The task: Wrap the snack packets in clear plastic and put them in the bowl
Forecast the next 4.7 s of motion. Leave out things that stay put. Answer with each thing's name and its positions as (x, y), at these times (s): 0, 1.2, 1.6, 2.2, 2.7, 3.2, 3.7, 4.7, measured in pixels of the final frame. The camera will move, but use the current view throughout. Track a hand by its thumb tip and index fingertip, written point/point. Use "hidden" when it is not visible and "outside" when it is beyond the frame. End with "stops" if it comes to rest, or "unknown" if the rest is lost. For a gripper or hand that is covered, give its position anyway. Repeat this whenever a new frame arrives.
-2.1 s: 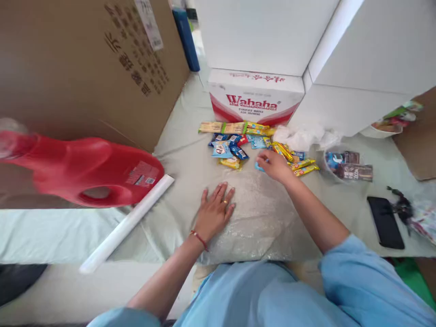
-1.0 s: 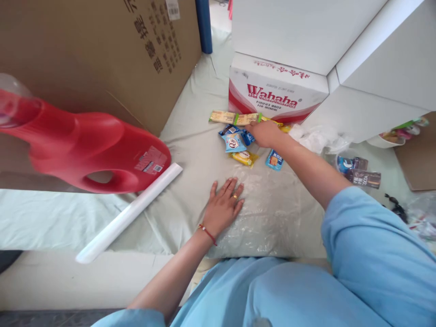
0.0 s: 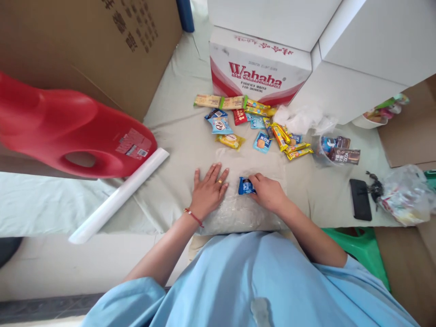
dark blue snack packet: (246, 186) (250, 184) (245, 183) (252, 185) (252, 185) (240, 182) (241, 182) (253, 179)
clear plastic wrap sheet: (245, 198) (244, 183) (240, 182) (250, 179) (250, 177) (238, 180) (235, 181) (256, 180)
left hand: (227, 184)/(230, 169) (221, 173)/(214, 183) (195, 165)/(199, 167) (246, 184)/(250, 178) (246, 184)/(248, 182) (221, 175)/(219, 160) (208, 178)/(204, 187) (258, 193)/(264, 182)
right hand: (253, 192)/(249, 182) (275, 178)/(272, 180) (255, 185)/(248, 181) (255, 163)/(255, 149) (254, 172)/(250, 171) (251, 190)/(239, 184) (251, 189)/(239, 184) (260, 195)/(253, 195)

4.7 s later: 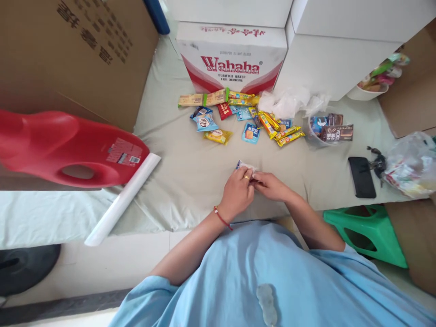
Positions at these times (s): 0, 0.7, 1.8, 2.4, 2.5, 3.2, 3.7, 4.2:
clear plastic wrap sheet: hidden hidden hidden hidden (294, 102) (283, 130) (258, 176) (249, 180)
long bright blue wafer packet: (318, 124) (318, 124) (333, 113) (320, 117) stops
small folded plastic wrap piece: hidden hidden hidden hidden hidden hidden (303, 188) (310, 182)
left hand: (248, 184)/(254, 172) (243, 188)/(250, 174) (218, 197)/(220, 192) (218, 197)/(220, 193) (217, 197)/(220, 193) (227, 185)/(230, 185) (261, 178)/(255, 180) (246, 180)/(242, 181)
right hand: (251, 185)/(245, 187) (261, 179)/(263, 180) (340, 102)/(335, 105) (312, 93)/(307, 93) (298, 101)/(293, 98) (284, 135)/(290, 136) (260, 196)/(260, 198) (306, 190)/(302, 185)

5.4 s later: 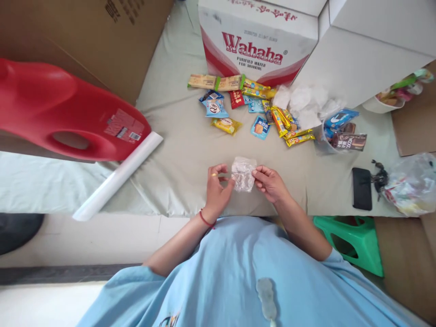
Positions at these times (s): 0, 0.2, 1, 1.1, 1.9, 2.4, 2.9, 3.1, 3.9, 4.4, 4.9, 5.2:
clear plastic wrap sheet: (243, 174) (243, 174) (240, 172) (241, 165) (242, 168) (238, 169) (237, 166) (237, 168) (229, 171) (226, 172) (230, 171) (236, 175)
left hand: (235, 178)/(229, 170) (246, 193)/(243, 184) (228, 177)/(227, 182) (225, 176)/(223, 181) (244, 192)/(241, 184) (207, 168)/(204, 172) (196, 171)/(193, 176) (200, 172)/(200, 177) (240, 193)/(234, 197) (208, 197)/(203, 203) (247, 178)/(239, 178) (235, 173)/(233, 177)
right hand: (252, 172)/(255, 175) (250, 172)/(254, 176) (251, 179)/(252, 180) (255, 177)/(256, 180) (255, 170)/(258, 174) (266, 173)/(267, 176) (271, 178)/(273, 181) (272, 180)/(275, 184) (274, 176)/(268, 182) (250, 168)/(248, 167) (246, 173)/(245, 175) (249, 173)/(249, 176)

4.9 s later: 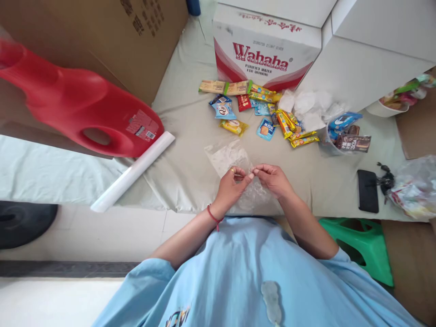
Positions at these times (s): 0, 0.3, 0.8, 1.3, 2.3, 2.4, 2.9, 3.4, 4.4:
clear plastic wrap sheet: (237, 169) (243, 173) (241, 188) (245, 179) (242, 174) (243, 174) (246, 176) (235, 177) (245, 170)
left hand: (254, 175)/(245, 176) (243, 170)/(240, 174) (209, 169)/(204, 172) (217, 175)/(216, 162) (220, 177)/(224, 178) (220, 175)/(223, 176) (221, 177)/(222, 177) (218, 182)/(222, 171) (211, 148)/(207, 143)
right hand: (252, 170)/(251, 173) (255, 170)/(255, 174) (281, 171)/(281, 173) (281, 164)/(277, 146) (265, 163)/(256, 162) (264, 162)/(259, 163) (272, 158)/(272, 159) (250, 172)/(250, 173) (278, 143)/(282, 143)

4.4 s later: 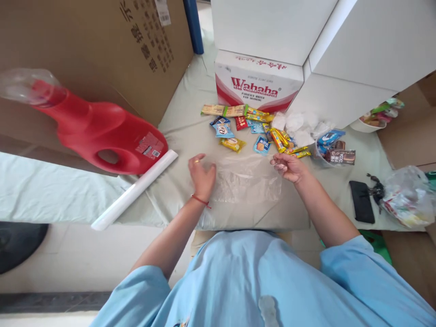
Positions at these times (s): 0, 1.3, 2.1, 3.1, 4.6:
clear plastic wrap sheet: (244, 184) (261, 193) (271, 185) (247, 175) (237, 175)
left hand: (212, 165)/(208, 159) (236, 183)/(235, 185) (261, 187)/(259, 190) (228, 173)/(223, 173) (218, 162)/(213, 161)
right hand: (273, 158)/(277, 158) (260, 187)/(262, 176) (260, 183)/(261, 185) (257, 192)/(258, 180) (259, 187)/(261, 188)

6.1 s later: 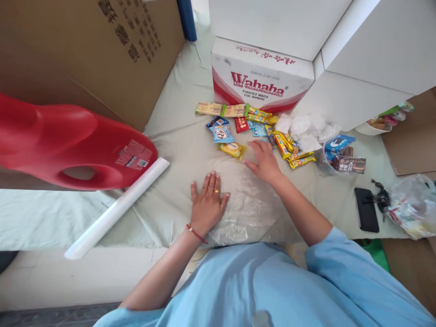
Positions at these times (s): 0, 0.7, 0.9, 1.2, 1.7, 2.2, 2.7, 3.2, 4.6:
clear plastic wrap sheet: (245, 204) (245, 204) (245, 204) (245, 204) (245, 204) (246, 207) (241, 194) (249, 195) (240, 197)
yellow cake packet: (233, 150) (247, 197) (247, 192) (250, 196) (247, 205) (247, 205) (248, 205) (246, 205) (241, 203)
left hand: (227, 194)/(222, 175) (228, 198)/(219, 180) (228, 198)/(219, 180) (228, 198)/(220, 180) (208, 218)/(224, 209) (215, 225)/(221, 211) (200, 197)/(201, 199) (231, 204)/(230, 205) (197, 209)/(197, 207)
right hand: (246, 161)/(246, 148) (252, 189)/(254, 189) (249, 201)/(245, 187) (252, 201)/(244, 190) (266, 244)/(261, 226) (278, 212)/(273, 211) (270, 191)/(275, 195) (270, 191)/(275, 195) (271, 183)/(272, 184)

